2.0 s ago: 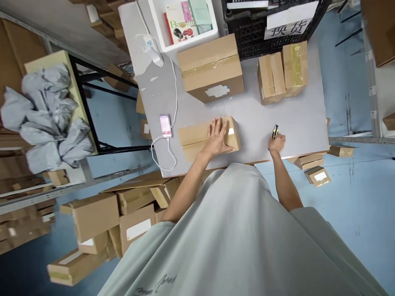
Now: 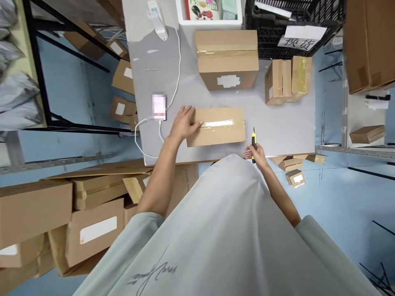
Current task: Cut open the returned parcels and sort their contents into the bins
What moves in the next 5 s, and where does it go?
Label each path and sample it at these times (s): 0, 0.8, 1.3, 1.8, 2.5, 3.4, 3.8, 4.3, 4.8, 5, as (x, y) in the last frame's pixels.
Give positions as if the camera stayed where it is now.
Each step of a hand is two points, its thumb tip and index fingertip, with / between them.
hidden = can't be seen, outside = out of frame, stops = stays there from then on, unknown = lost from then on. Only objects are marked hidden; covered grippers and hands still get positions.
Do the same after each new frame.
long cardboard box: (216, 127) (212, 125) (219, 121) (217, 121) (216, 121) (218, 120) (216, 121) (233, 128) stops
yellow and black utility knife: (254, 141) (221, 96) (256, 132) (251, 125) (253, 126) (257, 140) (251, 121) (269, 128) (216, 131) (213, 131)
left hand: (208, 123)/(197, 106) (232, 135)/(235, 147) (233, 140)/(225, 111) (225, 144)/(224, 109) (225, 145)/(224, 109) (224, 140)/(211, 109) (190, 127)/(187, 122) (206, 138)/(207, 137) (208, 135)/(210, 135) (208, 135)/(210, 136)
right hand: (247, 141)/(251, 146) (213, 103)/(222, 105) (249, 135)/(252, 129) (247, 130)/(249, 122) (249, 131)/(249, 121) (255, 146)/(255, 136) (246, 126)/(248, 128) (263, 133)/(266, 133) (223, 136)/(222, 127) (221, 134)/(220, 127)

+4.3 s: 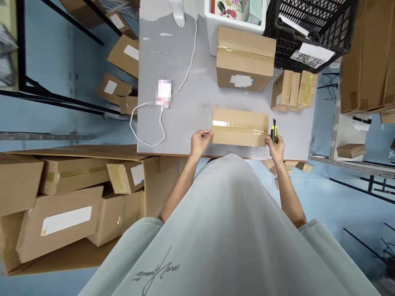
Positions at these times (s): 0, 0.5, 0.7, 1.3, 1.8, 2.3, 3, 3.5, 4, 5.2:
long cardboard box: (240, 127) (240, 126) (239, 126) (239, 126) (242, 129) (240, 129) (241, 120) (237, 122) (235, 122) (230, 125)
yellow and black utility knife: (275, 132) (226, 127) (223, 126) (222, 125) (225, 127) (269, 131) (276, 133) (276, 140) stops
left hand: (212, 134)/(212, 132) (214, 130)/(215, 131) (215, 131)/(216, 132) (215, 130)/(216, 132) (218, 131)/(216, 134) (216, 132)/(213, 134) (215, 111)/(204, 115) (209, 116)/(200, 115) (204, 134)/(198, 126) (197, 112)/(193, 113)
right hand: (268, 136)/(270, 136) (231, 133)/(231, 125) (230, 131)/(229, 125) (230, 128)/(228, 123) (238, 127)/(232, 126) (279, 133)/(272, 131) (274, 134)/(274, 135) (260, 127)/(262, 119) (271, 104)/(266, 113) (271, 126)/(270, 120)

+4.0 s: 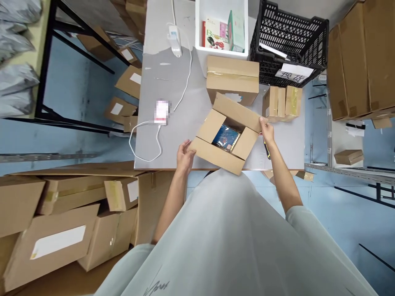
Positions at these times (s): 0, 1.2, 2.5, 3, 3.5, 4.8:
blue picture book with cream card: (226, 137) (226, 137) (220, 139) (219, 140) (223, 139) (173, 141)
clear plastic sleeve: (226, 137) (226, 137) (219, 138) (219, 137) (222, 136) (169, 141)
left hand: (196, 148)/(191, 141) (189, 129)/(186, 130) unknown
right hand: (259, 117)/(256, 126) (261, 138)/(261, 131) (228, 142)/(231, 141) (224, 141)/(228, 139) (227, 138)/(231, 136) (199, 163)/(201, 152)

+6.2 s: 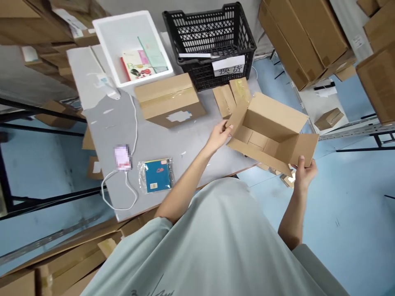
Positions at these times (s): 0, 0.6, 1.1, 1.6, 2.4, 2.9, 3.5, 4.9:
blue picture book with cream card: (157, 175) (157, 175) (156, 174) (168, 172) (186, 172) (202, 166) (209, 163) (208, 163)
yellow booklet in clear plastic: hidden hidden hidden hidden (101, 185) (121, 185) stops
clear plastic sleeve: (157, 175) (157, 175) (154, 175) (164, 173) (181, 173) (198, 166) (206, 161) (204, 162)
left hand: (233, 126)/(233, 123) (234, 125)/(231, 121) (165, 163)/(162, 160) (150, 179)/(148, 175) (174, 177)/(171, 173) (191, 167)/(186, 173) (206, 173)/(205, 170) (190, 165)/(196, 161)
right hand: (300, 154)/(300, 158) (289, 149)/(298, 144) (209, 158)/(207, 155) (172, 180)/(172, 176) (185, 172)/(188, 170) (202, 165)/(204, 164) (201, 166)/(206, 163) (203, 163)/(209, 162)

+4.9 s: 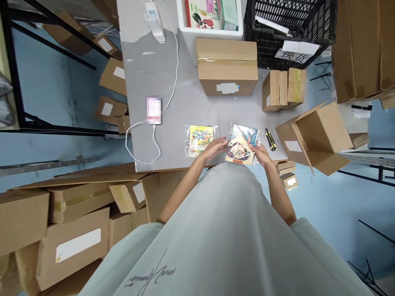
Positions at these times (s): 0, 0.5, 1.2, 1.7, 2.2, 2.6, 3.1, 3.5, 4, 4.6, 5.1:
blue picture book with cream card: (243, 145) (231, 144) (232, 143) (233, 148) (230, 144) (235, 146) (231, 148) (223, 153) (223, 155) (225, 158) (232, 154)
clear plastic sleeve: (244, 143) (233, 143) (233, 141) (235, 145) (232, 142) (241, 144) (245, 144) (250, 146) (253, 151) (253, 151) hidden
left hand: (228, 142)/(229, 139) (225, 147)/(221, 143) (231, 147)/(226, 145) (231, 150)/(228, 146) (229, 144)/(225, 142) (237, 153)/(230, 145) (228, 157)/(226, 146) (215, 158)/(218, 150) (214, 160)/(216, 151) (217, 165)/(221, 154) (217, 164)/(219, 157)
right hand: (248, 144)/(247, 144) (241, 143)/(239, 137) (224, 137)/(221, 138) (241, 121)/(237, 123) (238, 134)/(237, 138) (254, 121)/(253, 125) (259, 125)/(257, 133) (256, 126)/(257, 133) (276, 138)/(267, 133) (239, 161)/(238, 155) (246, 152)/(248, 151)

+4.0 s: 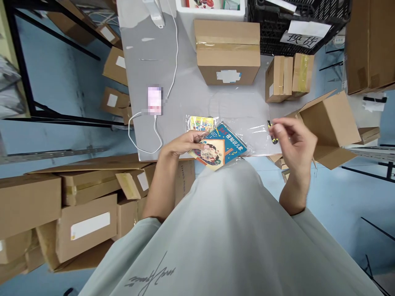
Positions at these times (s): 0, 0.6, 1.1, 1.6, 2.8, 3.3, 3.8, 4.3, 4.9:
blue picture book with cream card: (222, 146) (223, 149) (231, 146) (225, 144) (239, 133) stops
clear plastic sleeve: (250, 138) (250, 138) hidden hidden (226, 130) (254, 134) (300, 150) (326, 142) (303, 126)
left hand: (210, 150)/(213, 141) (214, 155)/(218, 144) (214, 154)/(217, 147) (205, 148)/(209, 136) (221, 138)/(218, 132) (238, 133)/(236, 131) (284, 129)/(282, 131) (315, 131)/(312, 122) (262, 118)/(261, 113)
right hand: (273, 126)/(265, 121) (237, 151)/(236, 146) (244, 143)/(246, 142) (240, 142)/(242, 141) (238, 127)/(238, 130) (264, 132)/(263, 130) (307, 152)/(299, 155) (325, 147)/(331, 140) (304, 129)/(308, 127)

